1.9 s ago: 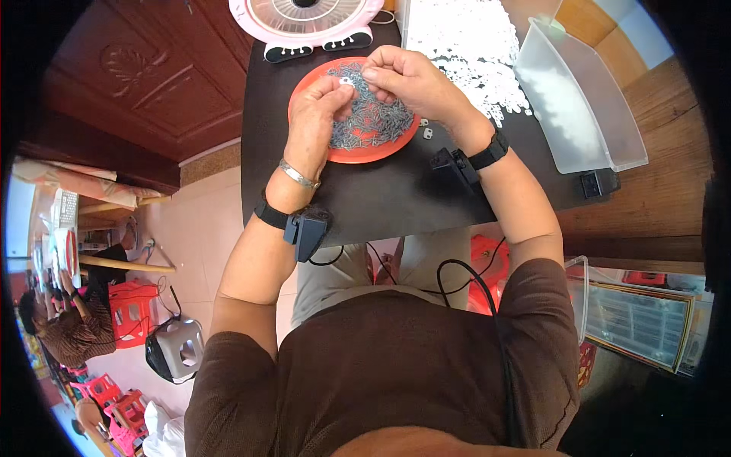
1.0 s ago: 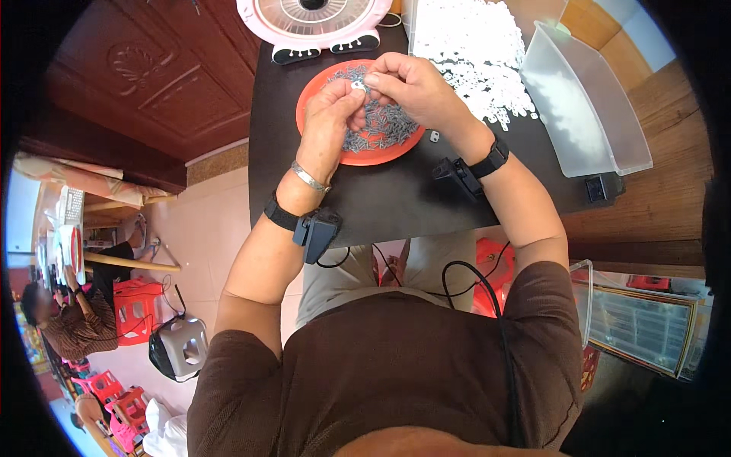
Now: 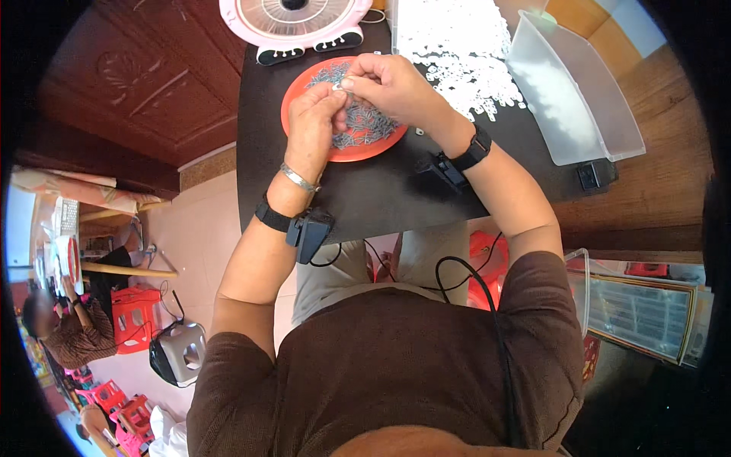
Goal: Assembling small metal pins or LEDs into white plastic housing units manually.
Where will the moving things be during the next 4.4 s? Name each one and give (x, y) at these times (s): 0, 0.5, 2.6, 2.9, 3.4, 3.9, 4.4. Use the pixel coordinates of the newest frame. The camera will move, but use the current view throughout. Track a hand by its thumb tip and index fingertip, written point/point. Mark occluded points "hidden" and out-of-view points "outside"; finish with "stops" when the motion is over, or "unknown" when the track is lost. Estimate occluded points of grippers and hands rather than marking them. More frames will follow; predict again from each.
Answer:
right hand: (348, 84)/(351, 87) (414, 55)/(407, 43) (359, 75)/(353, 70) (358, 77)/(353, 71) (353, 78)/(343, 72) stops

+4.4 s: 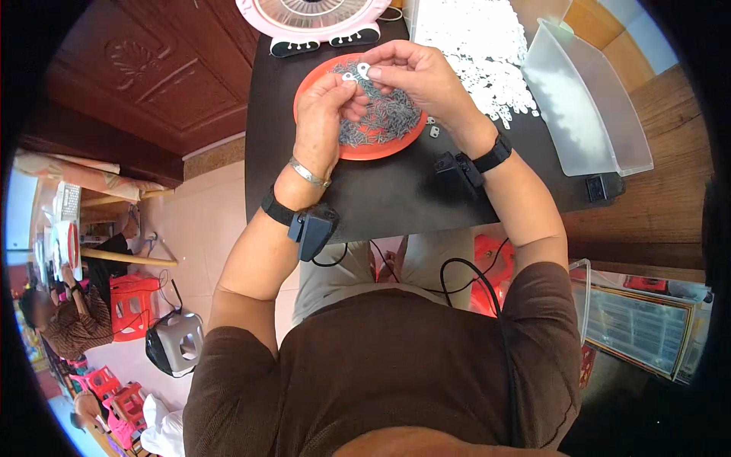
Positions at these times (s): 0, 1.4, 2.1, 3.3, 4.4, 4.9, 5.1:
small white plastic housing piece: (348, 77) (361, 92) (363, 93) (366, 95) (352, 84) (380, 46) (577, 3)
small white plastic housing piece: (364, 70) (362, 85) (363, 88) (366, 93) (352, 81) (381, 43) (577, 2)
left hand: (350, 84)/(360, 89) (349, 85)/(370, 93) (348, 87)/(366, 93) (354, 85)/(368, 101) (339, 81)/(354, 85) (331, 77)/(349, 88) (334, 73)/(350, 84)
right hand: (372, 72)/(363, 64) (359, 103)/(354, 78) (357, 100)/(351, 80) (365, 104)/(364, 89) (360, 89)/(359, 77) (395, 54)/(397, 33) (561, 10)/(567, 4)

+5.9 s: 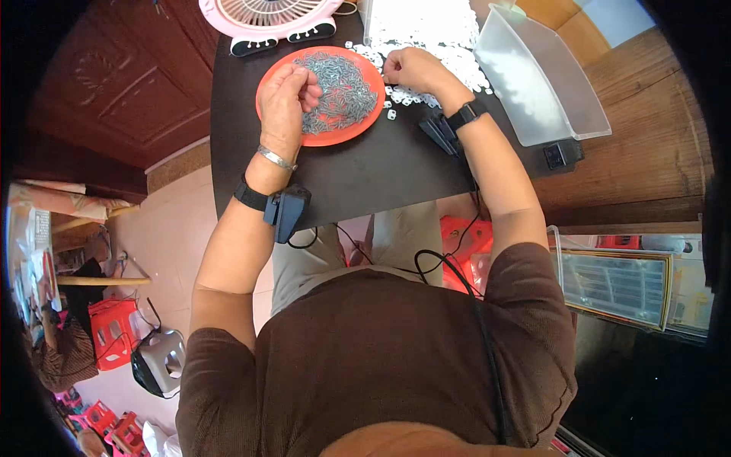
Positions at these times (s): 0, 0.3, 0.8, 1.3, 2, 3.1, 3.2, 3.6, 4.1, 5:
small white plastic housing piece: hidden hidden (329, 80) (303, 68) (294, 67) (298, 70) (301, 71) (302, 71) (315, 78) (319, 78)
left hand: (300, 70)/(313, 79) (305, 70)/(317, 78) (323, 80)/(324, 87) (306, 72)/(310, 78) (294, 71)/(297, 78) (299, 73)/(307, 83) (302, 75)/(310, 86) (303, 75)/(306, 88) (314, 80)/(316, 91) (318, 84)/(319, 95)
right hand: (386, 78)/(390, 74) (392, 67)/(395, 65) (328, 72)/(331, 67) (335, 87)/(336, 81) (333, 88)/(331, 86) (332, 120)/(323, 113) (329, 127)/(323, 122) (329, 98)/(330, 96) (333, 74)/(335, 81) (331, 76)/(331, 79)

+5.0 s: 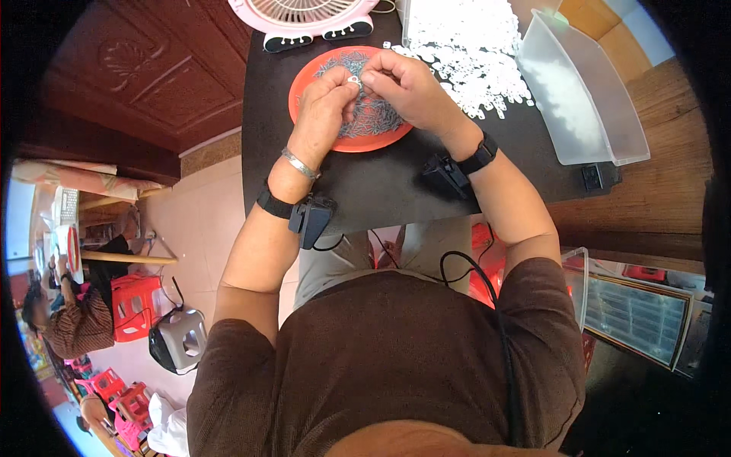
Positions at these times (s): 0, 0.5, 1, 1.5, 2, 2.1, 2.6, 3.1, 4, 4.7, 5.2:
small white plastic housing piece: (354, 80) (353, 81) (355, 85) (333, 74) (340, 76) (339, 78) (342, 78) (357, 82) (347, 81) (350, 82) (352, 87)
small white plastic housing piece: hidden hidden hidden hidden hidden hidden hidden (364, 85) (361, 68) (360, 70) (354, 78)
left hand: (352, 86)/(354, 98) (353, 86)/(354, 99) (355, 91)/(353, 104) (334, 78)/(335, 91) (340, 81)/(340, 94) (340, 81)/(339, 94) (343, 82)/(344, 93) (356, 83)/(365, 93) (346, 84)/(352, 90) (348, 86)/(355, 96) (349, 86)/(356, 98)
right hand: (366, 79)/(366, 82) (366, 79)/(370, 84) (364, 82)/(370, 84) (419, 49)/(422, 48) (417, 66)/(423, 65) (418, 68)/(425, 66) (421, 69)/(427, 69) (366, 74)/(358, 75) (374, 67)/(367, 65) (372, 72)/(365, 67) (360, 93)/(358, 76)

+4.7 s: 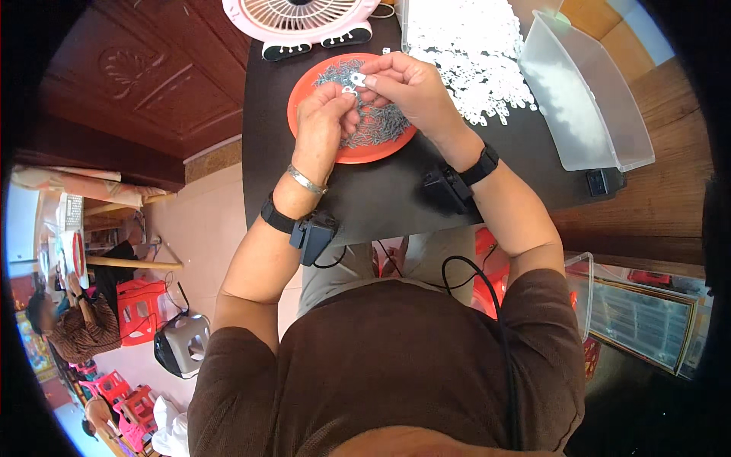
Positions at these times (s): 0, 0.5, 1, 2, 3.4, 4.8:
left hand: (347, 95)/(354, 105) (347, 95)/(355, 107) (346, 92)/(359, 105) (343, 89)/(360, 104) (328, 79)/(342, 89) (344, 83)/(349, 96)
right hand: (370, 80)/(364, 76) (358, 102)/(357, 85) (353, 109)/(350, 87) (351, 105)/(348, 85) (436, 87)/(441, 82) (358, 91)/(350, 78)

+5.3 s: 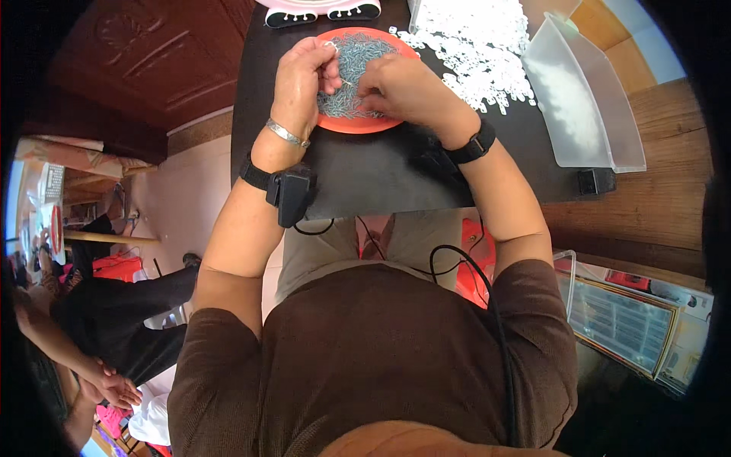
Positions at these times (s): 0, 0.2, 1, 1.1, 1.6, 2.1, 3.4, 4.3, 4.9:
small white plastic housing piece: (330, 45) (335, 46) (349, 52) (352, 53) (355, 57) (358, 61) (352, 56) stops
left hand: (329, 47)/(335, 55) (333, 49)/(337, 59) (351, 55)/(352, 64) (352, 55)/(354, 66) (356, 58)/(359, 69) (358, 63)/(359, 74) (353, 58)/(354, 70) (342, 53)/(350, 60) (346, 57)/(352, 64)
right hand: (368, 99)/(369, 96) (369, 87)/(372, 89) (372, 59)/(376, 60) (376, 50)/(375, 52) (371, 55)/(370, 59) (371, 58)/(372, 62) (442, 55)/(436, 47) (374, 56)/(366, 49) (375, 53)/(365, 44)

